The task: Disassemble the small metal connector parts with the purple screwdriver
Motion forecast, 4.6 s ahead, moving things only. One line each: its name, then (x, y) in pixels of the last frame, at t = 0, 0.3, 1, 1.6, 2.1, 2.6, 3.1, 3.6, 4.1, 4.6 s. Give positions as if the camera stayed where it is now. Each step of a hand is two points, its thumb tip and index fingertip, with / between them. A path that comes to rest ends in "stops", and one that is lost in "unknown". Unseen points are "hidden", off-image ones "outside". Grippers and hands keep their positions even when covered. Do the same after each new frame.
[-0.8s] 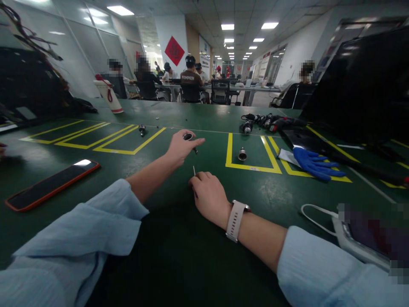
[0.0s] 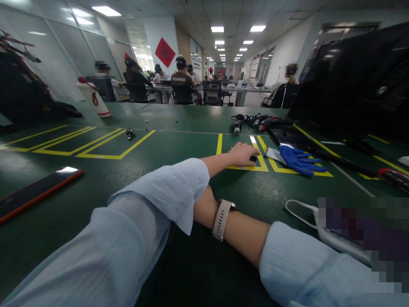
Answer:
purple-handled screwdriver: hidden hidden (182, 176) (181, 180) (181, 181) (197, 181) (191, 185) (190, 186) (191, 183) (182, 192)
cylindrical metal connector: (253, 157) (245, 158) stops
cylindrical metal connector: (229, 157) (230, 157) (185, 160) (170, 181) (170, 183) (163, 180) (162, 180) (162, 181) (162, 181) (159, 178)
left hand: (256, 164)/(259, 154) (247, 152)/(241, 149) (195, 158)/(195, 156) (175, 186)/(178, 176) (170, 189)/(179, 177) (165, 178)/(166, 170) (163, 177)/(164, 170) (164, 178)/(165, 171) stops
right hand: (182, 189)/(173, 189) (179, 189)/(175, 190) (185, 192)/(179, 191) (182, 195)/(178, 194) (181, 196)/(176, 196) (192, 169)/(189, 185) (183, 175)/(184, 193) (182, 176)/(183, 194) (178, 179)/(183, 198) (173, 187)/(174, 203)

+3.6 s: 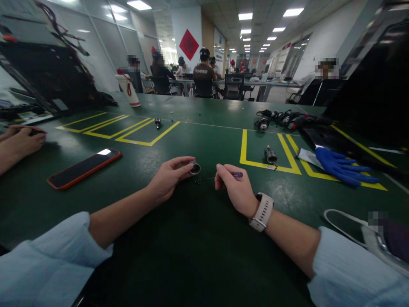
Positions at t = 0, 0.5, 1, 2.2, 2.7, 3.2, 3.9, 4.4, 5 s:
purple-handled screwdriver: (224, 177) (224, 174) (218, 182) (209, 191) (217, 180) (227, 177) (222, 182) (228, 172) (218, 178)
right hand: (216, 165)/(216, 184) (212, 168)/(216, 188) (210, 175)/(209, 191) (199, 188)/(200, 197) (210, 171)/(210, 187) (214, 173)/(219, 190) (213, 171)/(215, 190) (212, 171)/(219, 188) (210, 171)/(208, 185)

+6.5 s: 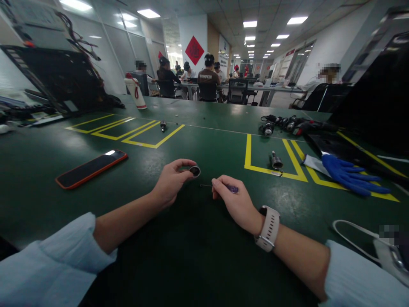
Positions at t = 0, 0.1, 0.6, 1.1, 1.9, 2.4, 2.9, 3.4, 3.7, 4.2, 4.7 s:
purple-handled screwdriver: (222, 187) (221, 187) (227, 186) (224, 180) (220, 186) (220, 188) (216, 193) (215, 193) (215, 193) (217, 187) (213, 199)
cylindrical metal connector: (276, 161) (276, 161) (276, 161) (276, 161) (276, 161) (276, 161) (276, 161) (276, 161) (276, 161) (276, 161) (247, 166)
cylindrical metal connector: (194, 171) (194, 171) (195, 171) (195, 171) (196, 174) (193, 171) (159, 140) (165, 139) stops
left hand: (198, 174)/(196, 164) (198, 174)/(197, 164) (198, 175)/(198, 165) (198, 175)/(198, 165) (199, 173)/(201, 167) (195, 169)/(197, 164) (163, 140)/(161, 134) (157, 136)/(152, 135) (169, 140)/(161, 149) (282, 156)/(272, 153) (283, 175)/(281, 174)
right hand: (212, 180)/(213, 195) (212, 181)/(212, 196) (217, 177)/(220, 193) (221, 173)/(216, 185) (209, 183)/(206, 189) (210, 185)/(207, 193) (204, 190)/(203, 200) (204, 190)/(202, 200) (203, 191)/(203, 201) (211, 188)/(206, 189) (206, 198)/(200, 197)

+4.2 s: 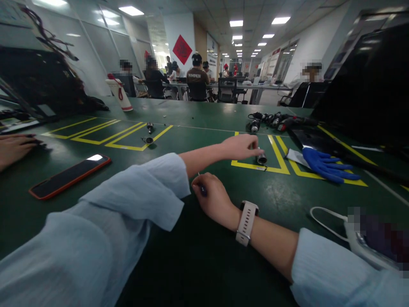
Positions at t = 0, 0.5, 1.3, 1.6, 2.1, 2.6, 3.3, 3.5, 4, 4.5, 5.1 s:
purple-handled screwdriver: (203, 187) (198, 199) (187, 226) (186, 226) (185, 225) (191, 193) (215, 175) (213, 176) (217, 173) (212, 176) (204, 184)
cylindrical metal connector: (261, 159) (232, 165) (188, 174) (188, 182) (187, 177) (185, 166) (185, 169) (186, 170) (186, 167) (186, 170) (183, 172)
left hand: (262, 152)/(254, 150) (266, 170)/(264, 170) (200, 194)/(198, 193) (192, 187)/(201, 180) (187, 188)/(199, 185) (186, 171)/(191, 163) (187, 173)/(189, 163) (188, 173)/(190, 164) (187, 169)/(189, 161) (189, 174)/(190, 165) (189, 173)/(186, 166)
right hand: (196, 188)/(191, 189) (191, 198)/(185, 197) (184, 238)/(177, 245) (184, 237)/(177, 244) (184, 237)/(176, 244) (190, 190)/(181, 196) (209, 164)/(209, 179) (204, 167)/(207, 183) (215, 161)/(212, 174) (203, 172)/(200, 181) (194, 182)/(192, 188)

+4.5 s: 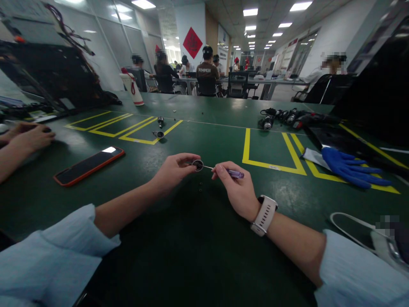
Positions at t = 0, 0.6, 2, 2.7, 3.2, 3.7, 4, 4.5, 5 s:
purple-handled screwdriver: (225, 171) (217, 180) (226, 189) (226, 187) (225, 190) (226, 188) (225, 189) (221, 177) (223, 175)
cylindrical metal connector: (197, 165) (194, 166) (195, 183) (196, 182) (196, 183) (196, 182) (196, 181) (192, 172) (193, 174)
left hand: (201, 169)/(201, 159) (200, 168)/(197, 161) (202, 185)/(202, 176) (202, 183)/(202, 174) (202, 182)/(204, 175) (202, 181)/(203, 174) (202, 181)/(203, 173) (195, 172)/(195, 164) (196, 174)/(197, 166)
right hand: (217, 167)/(213, 176) (207, 177)/(204, 183) (209, 181)/(212, 203) (210, 179)/(211, 197) (208, 184)/(210, 201) (210, 180)/(210, 197) (209, 181)/(209, 197) (210, 170)/(211, 186) (208, 173)/(214, 191)

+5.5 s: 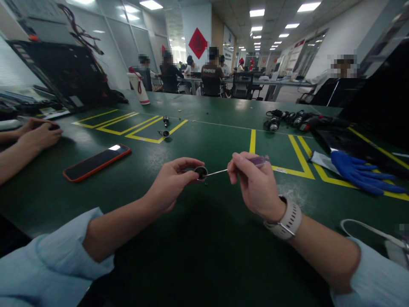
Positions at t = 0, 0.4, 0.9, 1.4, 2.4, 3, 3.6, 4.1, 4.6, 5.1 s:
purple-handled screwdriver: (239, 166) (230, 183) (231, 187) (233, 186) (230, 174) (234, 172) (235, 178) (229, 188) stops
right hand: (233, 156)/(232, 174) (214, 180)/(215, 192) (215, 184)/(218, 196) (216, 181)/(218, 194) (220, 165)/(220, 179) (220, 170)/(225, 185) (221, 174)/(219, 186) (214, 186)/(214, 197) stops

